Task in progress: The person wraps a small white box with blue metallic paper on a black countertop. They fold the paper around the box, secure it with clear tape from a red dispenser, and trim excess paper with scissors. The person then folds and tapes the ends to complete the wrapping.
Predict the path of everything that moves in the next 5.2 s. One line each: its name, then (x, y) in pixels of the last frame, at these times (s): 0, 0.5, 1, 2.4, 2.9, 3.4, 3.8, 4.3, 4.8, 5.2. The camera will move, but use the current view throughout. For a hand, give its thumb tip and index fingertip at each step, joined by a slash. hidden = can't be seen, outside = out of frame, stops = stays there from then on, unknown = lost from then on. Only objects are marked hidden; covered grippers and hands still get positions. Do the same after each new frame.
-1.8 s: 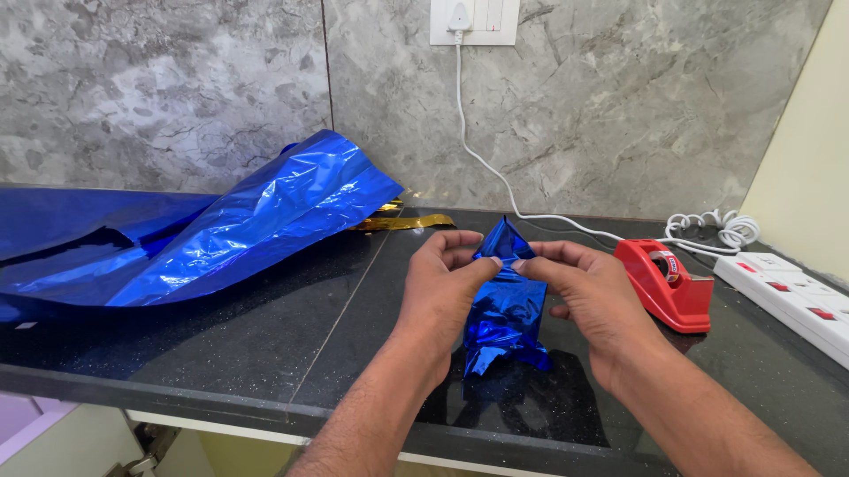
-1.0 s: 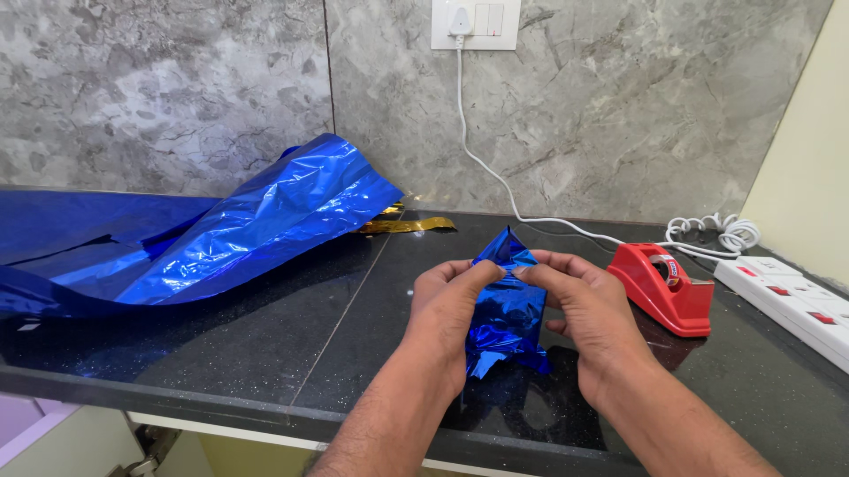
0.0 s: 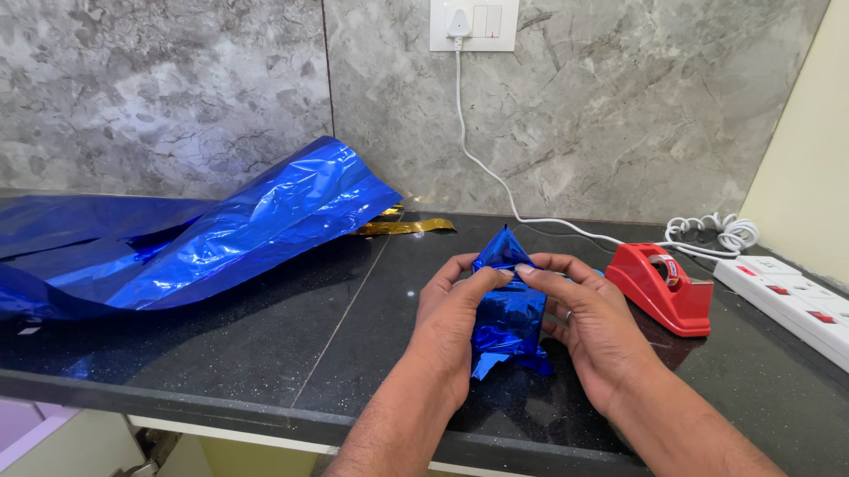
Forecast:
box wrapped in blue metallic paper: (508, 305) (506, 302) (497, 284) stops
piece of clear tape: hidden hidden hidden hidden hidden hidden (682, 269) (682, 276) (692, 288) (690, 298)
left hand: (506, 272)/(499, 260) (501, 275)/(502, 275) (491, 258)/(492, 260) stops
right hand: (527, 273)/(528, 267) (522, 274)/(522, 263) (519, 256)/(514, 251) (678, 279)/(673, 266) (677, 281)/(688, 257) (683, 260)/(687, 265) (699, 257)/(703, 263) (702, 268)/(715, 264) (705, 292)/(699, 294) (701, 300)/(694, 302)

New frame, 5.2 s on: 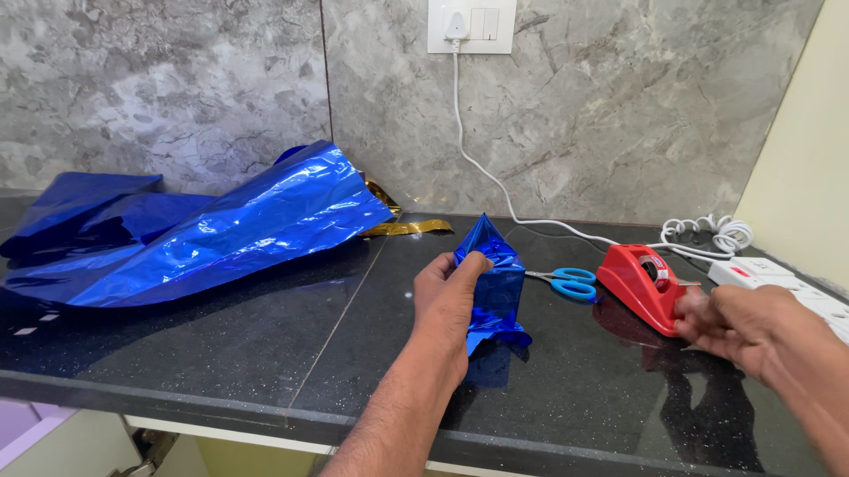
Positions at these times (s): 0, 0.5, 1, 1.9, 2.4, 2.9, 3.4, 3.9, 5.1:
box wrapped in blue metallic paper: (494, 286) (492, 283) (494, 286) (499, 289) (510, 293) stops
piece of clear tape: (685, 299) (635, 287) (574, 246) (505, 261) (506, 260) (505, 261) (518, 234) (519, 262) (515, 260)
left hand: (490, 263)/(489, 265) (488, 261)/(487, 264) (489, 264)/(489, 266) (496, 259)/(470, 233) (500, 264)/(496, 259) (495, 299)/(495, 261) (488, 313)/(500, 278) (495, 291)/(515, 254) (489, 270)/(497, 263)
right hand: (696, 302)/(689, 304) (678, 282)/(675, 278) (588, 245)/(613, 221) (509, 272)/(526, 225) (512, 267)/(528, 226) (512, 268)/(531, 228) (539, 231)/(556, 199) (529, 264)/(530, 214) (528, 261)/(530, 209)

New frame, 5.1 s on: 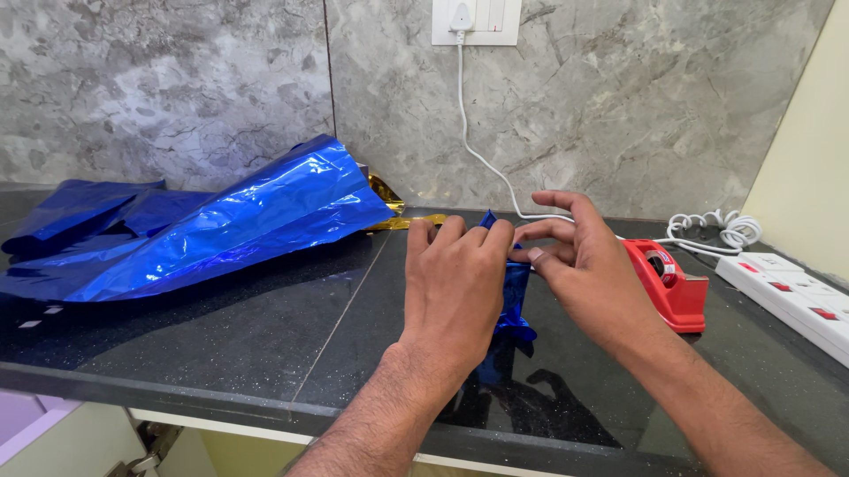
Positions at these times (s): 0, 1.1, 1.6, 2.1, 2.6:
piece of clear tape: (519, 252) (505, 252) (506, 256) (507, 267) (509, 268)
right hand: (532, 253)/(535, 201) (554, 235)/(533, 244) (559, 230)/(525, 256) (557, 242)/(516, 273) (547, 271)/(533, 271)

